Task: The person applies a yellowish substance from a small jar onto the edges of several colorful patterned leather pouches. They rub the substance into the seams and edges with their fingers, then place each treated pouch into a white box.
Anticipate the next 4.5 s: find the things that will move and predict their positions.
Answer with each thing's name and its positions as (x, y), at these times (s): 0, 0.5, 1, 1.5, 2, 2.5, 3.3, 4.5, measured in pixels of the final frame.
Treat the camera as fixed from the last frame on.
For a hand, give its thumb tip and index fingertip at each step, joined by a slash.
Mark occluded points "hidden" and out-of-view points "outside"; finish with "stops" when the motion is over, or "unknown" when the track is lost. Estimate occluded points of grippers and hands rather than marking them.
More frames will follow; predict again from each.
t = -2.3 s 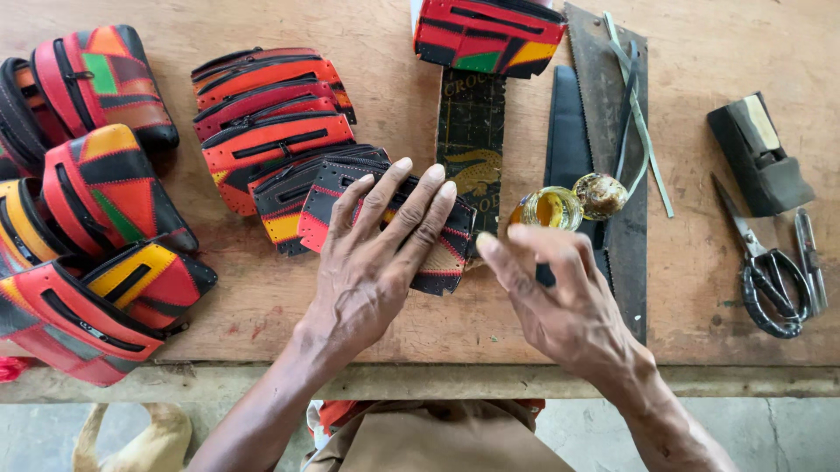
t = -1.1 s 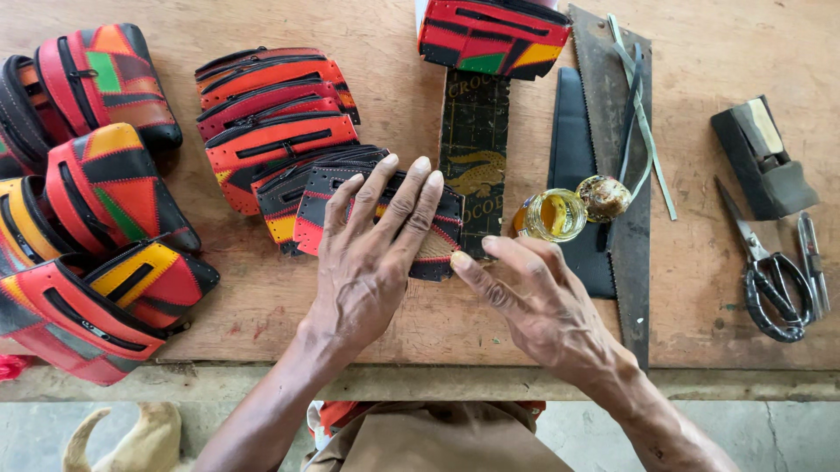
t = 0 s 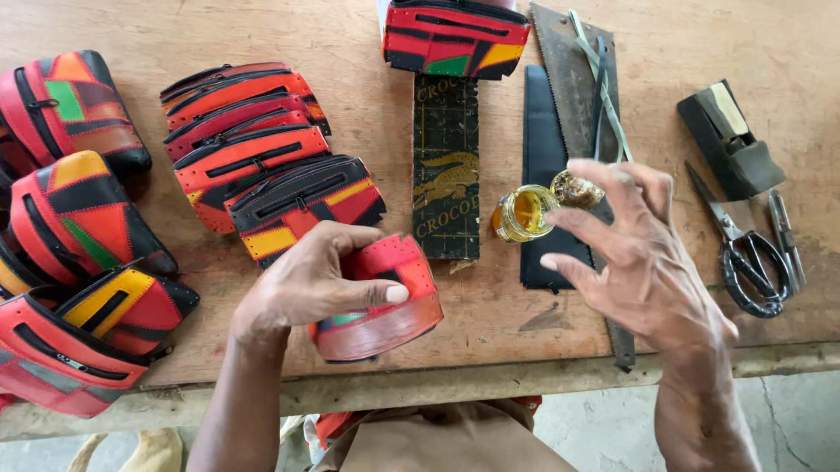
patchwork leather pouch with black zipper panel: (378, 302) (377, 307) (378, 310) (372, 299) (370, 298) (370, 291) (390, 274) (413, 291)
left hand: (404, 297)/(402, 279) (422, 316)/(419, 294) (426, 319)/(421, 298) (422, 305)/(422, 284) (420, 303)/(423, 279) (417, 294)/(420, 270) (420, 263)/(422, 235) (401, 286)/(427, 255)
right hand: (552, 273)/(559, 229) (486, 365)/(475, 276) (488, 353)/(472, 303) (478, 347)/(448, 307) (489, 309)/(455, 284) (489, 306)/(458, 284) (471, 330)/(528, 203) (538, 267)/(544, 217)

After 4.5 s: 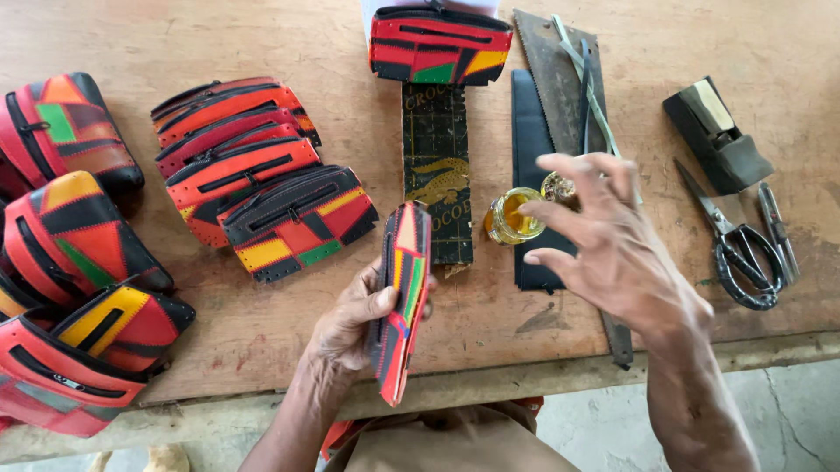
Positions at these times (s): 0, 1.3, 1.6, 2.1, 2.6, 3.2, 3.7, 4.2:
patchwork leather pouch with black zipper panel: (403, 299) (417, 310) (411, 304) (411, 299) (399, 289) (396, 284) (390, 243) (403, 251)
left hand: (390, 295)/(416, 262) (415, 301)/(441, 269) (411, 294)/(437, 265) (412, 296)/(426, 246) (407, 295)/(411, 231) (399, 290)/(410, 226) (389, 280)/(396, 228) (405, 286)/(404, 227)
right hand: (526, 269)/(529, 219) (479, 334)/(490, 237) (469, 328)/(462, 254) (475, 303)/(458, 262) (465, 319)/(450, 272) (462, 349)/(424, 321) (505, 265)/(511, 220) (567, 251)/(601, 200)

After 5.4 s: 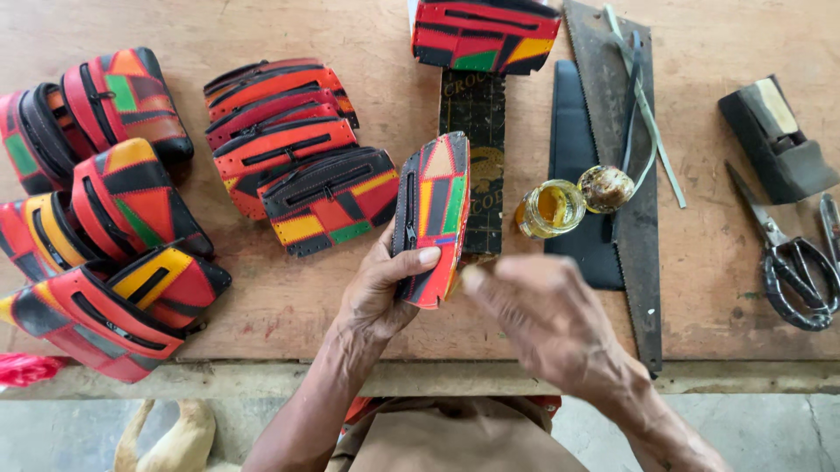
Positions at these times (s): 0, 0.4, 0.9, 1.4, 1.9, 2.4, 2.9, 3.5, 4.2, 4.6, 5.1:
patchwork leather pouch with black zipper panel: (432, 220) (438, 224) (451, 248) (442, 274) (442, 270) (441, 261) (436, 255) (429, 245) (423, 233) (417, 226) (408, 220)
left hand: (433, 256)/(433, 204) (435, 260)/(440, 207) (435, 285)/(448, 219) (429, 317)/(433, 216) (434, 310)/(425, 216) (437, 301)/(427, 210) (436, 295)/(425, 205) (434, 282)/(419, 198) (428, 267)/(411, 190) (425, 262)/(404, 185) (419, 253)/(392, 176)
right hand: (489, 308)/(470, 271) (481, 308)/(473, 273) (496, 295)/(479, 255) (527, 264)/(531, 218) (546, 254)/(521, 220) (528, 283)/(498, 265) (530, 288)/(502, 258) (514, 316)/(469, 285) (507, 323)/(461, 291) (493, 321)/(461, 290) (508, 332)/(459, 309)

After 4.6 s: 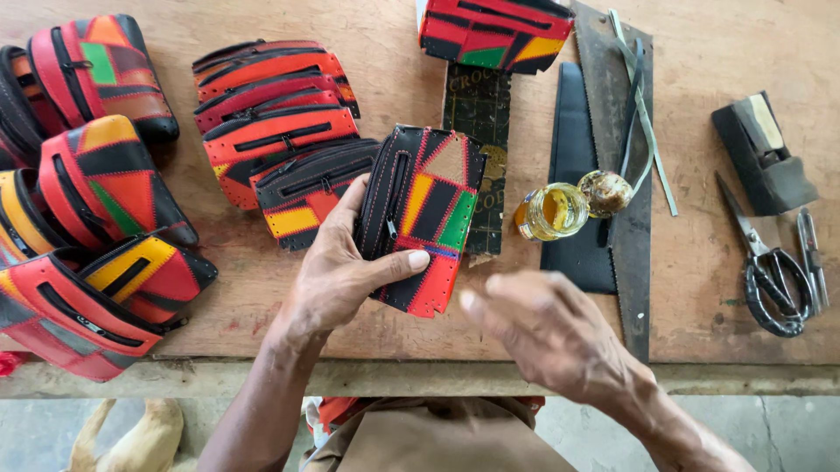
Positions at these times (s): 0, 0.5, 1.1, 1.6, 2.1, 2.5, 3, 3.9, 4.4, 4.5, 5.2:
patchwork leather pouch with black zipper panel: (420, 219) (411, 211) (406, 259) (431, 295) (426, 299) (423, 295) (421, 284) (419, 253) (417, 253) (417, 251) (416, 245)
left hand: (428, 256)/(407, 175) (422, 247)/(395, 165) (387, 245)/(381, 231) (425, 336)/(419, 289) (424, 336)/(416, 295) (423, 330)/(415, 293) (415, 324)/(409, 281) (431, 281)/(417, 243) (414, 295)/(419, 255) (413, 294)/(418, 254) (411, 282)/(420, 246)
right hand: (492, 319)/(464, 287) (505, 330)/(459, 306) (567, 262)/(576, 223) (524, 365)/(544, 235) (524, 377)/(510, 264) (509, 360)/(518, 224) (498, 356)/(506, 235) (504, 352)/(472, 310) (554, 257)/(566, 219) (555, 251)/(588, 223) (481, 354)/(475, 267)

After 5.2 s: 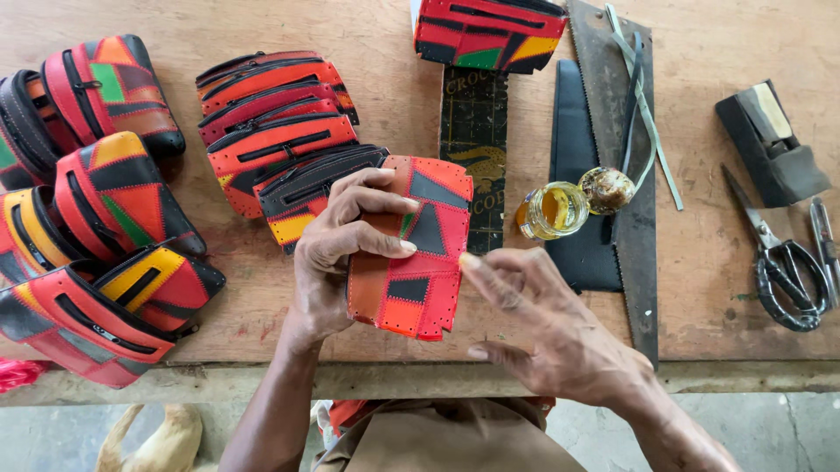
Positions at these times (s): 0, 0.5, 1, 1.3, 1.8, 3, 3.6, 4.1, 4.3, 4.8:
patchwork leather pouch with black zipper panel: (411, 248) (406, 236) (379, 204) (401, 216) (428, 223) (428, 218) (429, 217) (422, 217) (406, 219) (399, 217)
left hand: (408, 285)/(415, 249) (410, 270)/(406, 241) (373, 246)/(382, 209) (403, 240)/(407, 207) (434, 240)/(442, 210) (436, 233)/(437, 204) (438, 233)/(444, 205) (432, 243)/(436, 215) (426, 250)/(415, 215) (420, 254)/(403, 215)
right hand: (481, 356)/(472, 268) (473, 368)/(453, 324) (553, 257)/(560, 211) (575, 262)/(584, 214) (580, 312)/(616, 222) (507, 298)/(490, 256) (514, 277)/(498, 239) (517, 281)/(503, 248) (524, 282)/(527, 231) (530, 274)/(523, 232)

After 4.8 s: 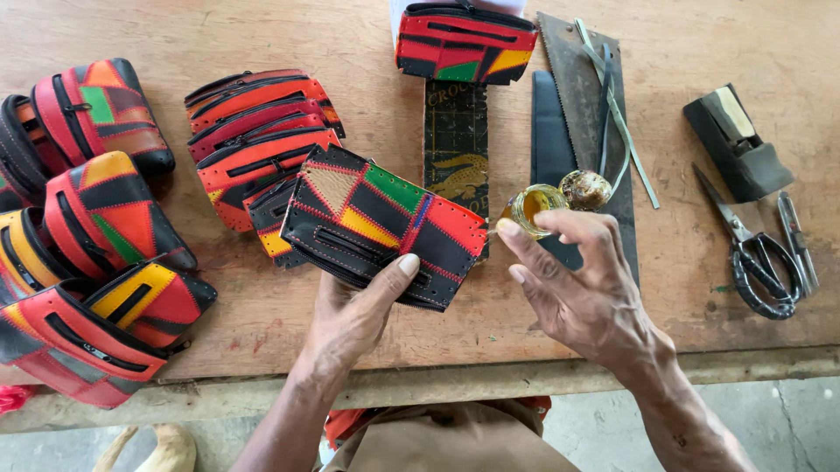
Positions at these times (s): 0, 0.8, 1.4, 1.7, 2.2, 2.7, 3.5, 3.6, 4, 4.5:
patchwork leather pouch with black zipper panel: (385, 228) (379, 222) (374, 215) (373, 217) (375, 215) (319, 292) (315, 302) (316, 296) (318, 288) (323, 288)
left hand: (406, 263)/(389, 227) (407, 251)/(390, 222) (404, 251)/(392, 225) (402, 248)/(386, 220) (382, 244)/(385, 216) (336, 233)/(345, 246) (327, 221)/(333, 255) (330, 225)/(334, 252) (338, 228)/(338, 247) (339, 230)/(344, 244)
right hand: (512, 276)/(500, 235) (497, 280)/(470, 257) (500, 289)/(462, 268) (487, 295)/(458, 265) (551, 262)/(554, 222) (526, 285)/(547, 237) (458, 348)/(443, 279) (454, 356)/(433, 297) (537, 268)/(544, 223) (518, 285)/(539, 223)

